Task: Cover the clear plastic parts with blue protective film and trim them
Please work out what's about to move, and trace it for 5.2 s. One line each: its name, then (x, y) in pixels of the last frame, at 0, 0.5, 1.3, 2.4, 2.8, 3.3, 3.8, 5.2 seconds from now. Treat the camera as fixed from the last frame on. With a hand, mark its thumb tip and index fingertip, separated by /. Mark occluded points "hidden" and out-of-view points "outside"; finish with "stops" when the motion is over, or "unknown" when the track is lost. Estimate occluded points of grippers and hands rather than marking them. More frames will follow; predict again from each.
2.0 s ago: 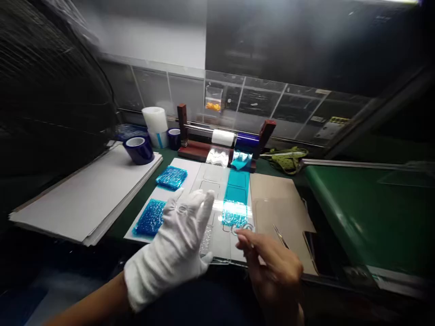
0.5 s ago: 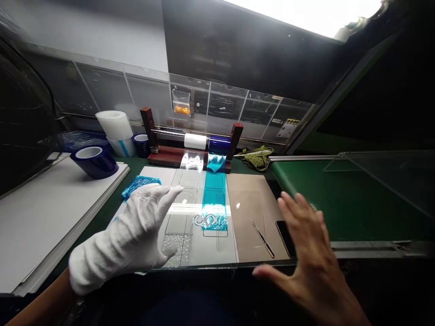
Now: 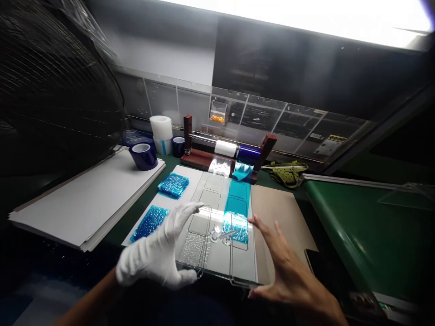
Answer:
clear plastic part: (190, 240) (187, 229) (196, 251) (224, 245) (225, 248) (228, 302) (222, 322) (210, 276)
clear plastic part: (250, 251) (247, 242) (257, 263) (264, 207) stops
clear plastic sprue: (222, 235) (218, 234) (226, 250) (253, 199) stops
slim trimming knife: (285, 260) (285, 260) (285, 260) (285, 260) (282, 248) (263, 302) (238, 308) (281, 253)
left hand: (196, 271)/(204, 205) (186, 259)/(203, 214) (189, 285)/(214, 218) (225, 235)/(231, 234) (237, 237)/(230, 230) outside/(238, 248) outside/(237, 263) (189, 234)/(233, 255)
right hand: (248, 289)/(255, 219) (251, 265)/(244, 206) (268, 296)/(260, 226) (268, 212)/(275, 202) (282, 246)/(280, 250) (275, 318)/(253, 316) outside (277, 234)/(287, 228)

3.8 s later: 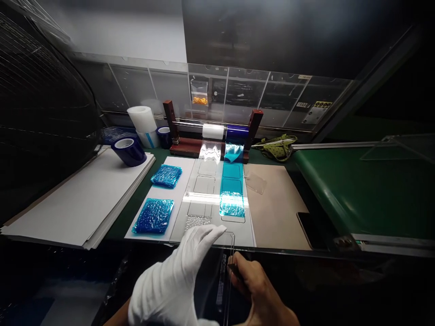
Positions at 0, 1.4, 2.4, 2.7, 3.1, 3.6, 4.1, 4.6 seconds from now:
clear plastic part: (214, 276) (206, 247) (212, 204) (198, 204) (198, 203) (200, 206) stops
clear plastic part: (257, 185) (257, 185) (257, 185) (257, 185) (257, 185) (260, 184) (259, 182) (248, 202)
clear plastic sprue: (247, 177) (247, 177) (247, 177) (247, 177) (247, 177) (250, 176) (250, 177) (253, 196)
slim trimming knife: (233, 265) (274, 219) stops
left hand: outside/(224, 228) (181, 213)/(227, 225) (175, 239)/(198, 234) (163, 246)/(184, 237) (163, 243)/(181, 235) (167, 238)/(183, 231) (105, 274)/(127, 254) (189, 255)/(175, 220)
right hand: outside/(233, 287) (268, 203)/(278, 196) (208, 205)/(214, 180) (201, 208)/(202, 187) (200, 209)/(201, 187) (247, 175)/(252, 173) (249, 171)/(251, 171) (256, 192)/(253, 193)

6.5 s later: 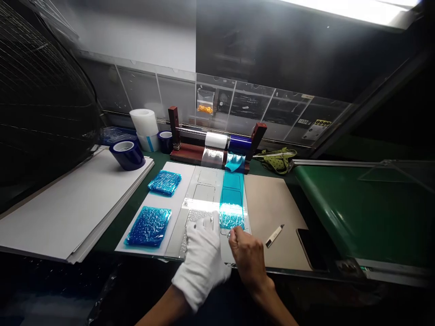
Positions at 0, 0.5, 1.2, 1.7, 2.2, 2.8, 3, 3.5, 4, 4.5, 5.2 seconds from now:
clear plastic part: (219, 249) (219, 250) (211, 248) (215, 248) (219, 247) (197, 249) (208, 272) (219, 299) (220, 296) (220, 288) (227, 267)
clear plastic sprue: (231, 235) (231, 241) (302, 282) outside hidden hidden hidden hidden hidden hidden hidden
slim trimming knife: (275, 235) (275, 235) (275, 235) (275, 235) (275, 235) (279, 236) (263, 229) (237, 288) (231, 284) (230, 287) (272, 233)
left hand: (222, 259)/(215, 218) (225, 277)/(217, 224) (197, 229)/(219, 225) unknown
right hand: (234, 229)/(232, 241) (233, 234)/(231, 247) (305, 286)/(305, 284) outside (296, 259)/(292, 260) (276, 223)/(278, 225) (265, 230)/(257, 225) outside/(231, 300) outside/(226, 295) outside/(233, 304) (273, 233)/(270, 227)

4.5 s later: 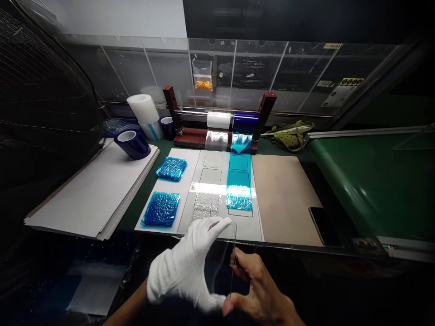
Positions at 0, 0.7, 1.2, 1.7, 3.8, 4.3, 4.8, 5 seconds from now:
clear plastic part: (220, 265) (223, 248) (264, 250) (299, 251) (211, 174) stops
slim trimming knife: (236, 261) (283, 213) (287, 219) stops
left hand: (228, 313)/(230, 220) (207, 209)/(261, 251) unknown
right hand: (219, 315)/(234, 279) (283, 213)/(279, 206) (301, 263)/(301, 258) (300, 282)/(295, 276) (216, 182)/(217, 162) (239, 169)/(243, 164) (248, 182)/(250, 186) (247, 189)/(252, 186)

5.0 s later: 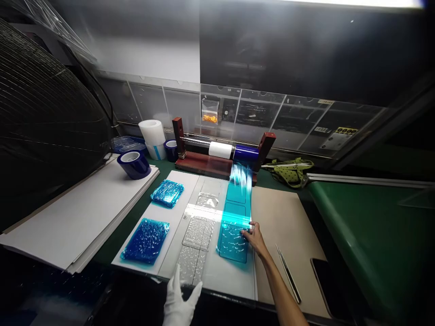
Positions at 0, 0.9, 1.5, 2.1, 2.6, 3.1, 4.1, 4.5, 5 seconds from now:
clear plastic part: (190, 265) (190, 265) (190, 265) (190, 265) (190, 265) (191, 266) (187, 251) (218, 223) (224, 230)
clear plastic part: (233, 243) (230, 277) stops
slim trimming knife: (288, 274) (283, 259) (234, 257) (205, 242) (237, 265) (217, 292) (233, 292) (268, 302) (278, 313)
blue protective film strip: (237, 216) (236, 233) (234, 229) stops
clear protective film strip: (203, 217) (208, 200) stops
left hand: (197, 281)/(178, 267) (225, 290)/(220, 309) (174, 263)/(177, 258) (176, 260)/(180, 248) (170, 258)/(174, 250) (175, 290)/(173, 276) (178, 255)/(176, 254) (221, 221)/(216, 223) unknown
right hand: (243, 229)/(248, 225) (286, 260)/(286, 261) (230, 255)/(227, 253) (196, 240)/(195, 246) (227, 262)/(225, 266) (211, 296)/(211, 300) (226, 293)/(229, 299) (263, 296)/(261, 297) (274, 299)/(272, 301)

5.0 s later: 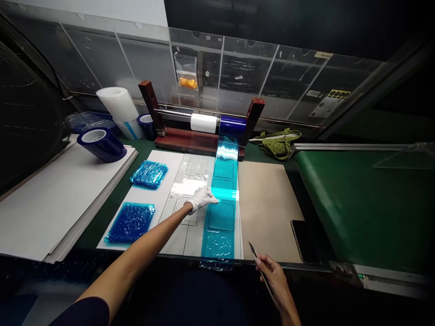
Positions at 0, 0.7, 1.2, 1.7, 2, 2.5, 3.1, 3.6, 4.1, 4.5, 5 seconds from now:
clear plastic part: (186, 214) (186, 214) (186, 214) (186, 214) (186, 214) (187, 211) (193, 183) (220, 183) (222, 185) stops
clear plastic part: (211, 205) (220, 213) stops
slim trimming knife: (260, 265) (219, 204) (192, 190) (223, 198) (218, 222) (206, 228) (236, 240) (266, 258) (269, 240) (246, 235) (229, 225)
right hand: (257, 258)/(255, 259) (214, 199)/(213, 203) (183, 191)/(187, 189) (216, 195)/(216, 199) (214, 218)/(214, 221) (203, 228)/(203, 231) (233, 236)/(233, 240) (262, 250)/(262, 256) (264, 237)/(264, 239) (236, 230)/(233, 233) (220, 224)/(219, 229)

